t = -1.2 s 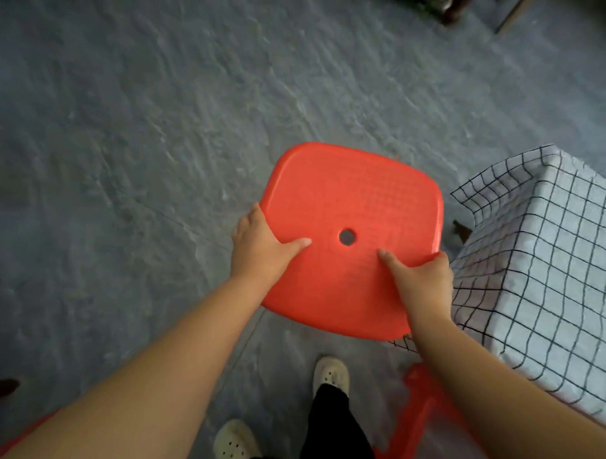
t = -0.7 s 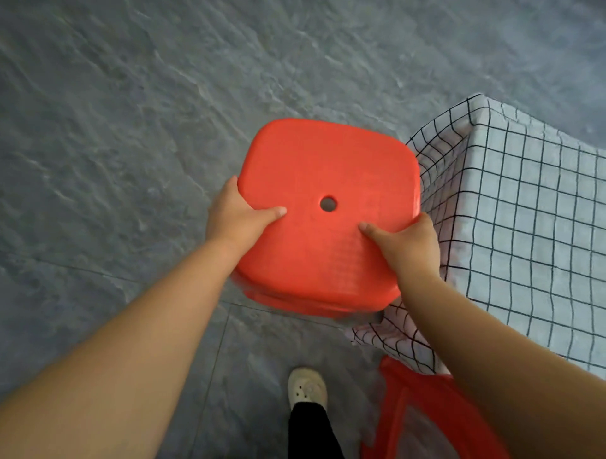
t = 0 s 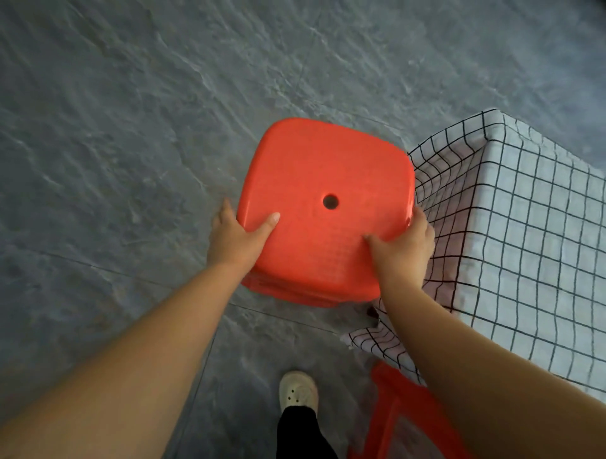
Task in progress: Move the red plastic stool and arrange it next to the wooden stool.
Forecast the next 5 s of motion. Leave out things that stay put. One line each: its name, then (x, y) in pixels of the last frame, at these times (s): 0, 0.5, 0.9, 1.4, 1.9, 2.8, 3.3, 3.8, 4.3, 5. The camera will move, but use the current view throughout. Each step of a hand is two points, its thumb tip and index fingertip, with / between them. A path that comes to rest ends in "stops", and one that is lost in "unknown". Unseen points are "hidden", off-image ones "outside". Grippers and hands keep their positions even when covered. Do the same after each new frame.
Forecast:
left hand: (271, 210)/(225, 196) outside outside outside outside unknown
right hand: (365, 230)/(411, 205) (7, 407)/(4, 350) outside outside outside unknown

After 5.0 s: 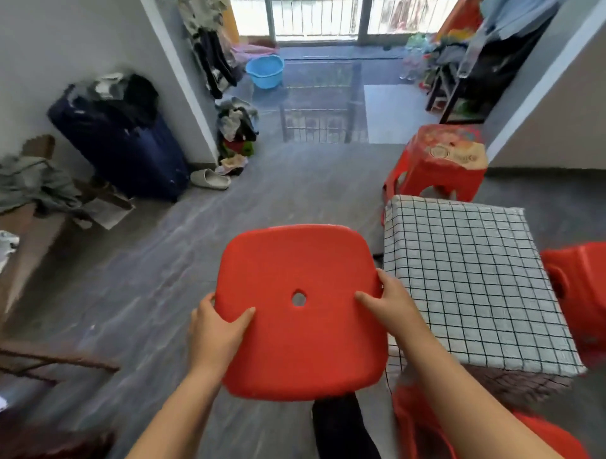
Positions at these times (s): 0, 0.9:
red plastic stool: (300, 305) (308, 240)
left hand: (253, 309)/(217, 294) (288, 231)/(272, 234)
right hand: (351, 292)/(358, 281) (333, 238)/(341, 237)

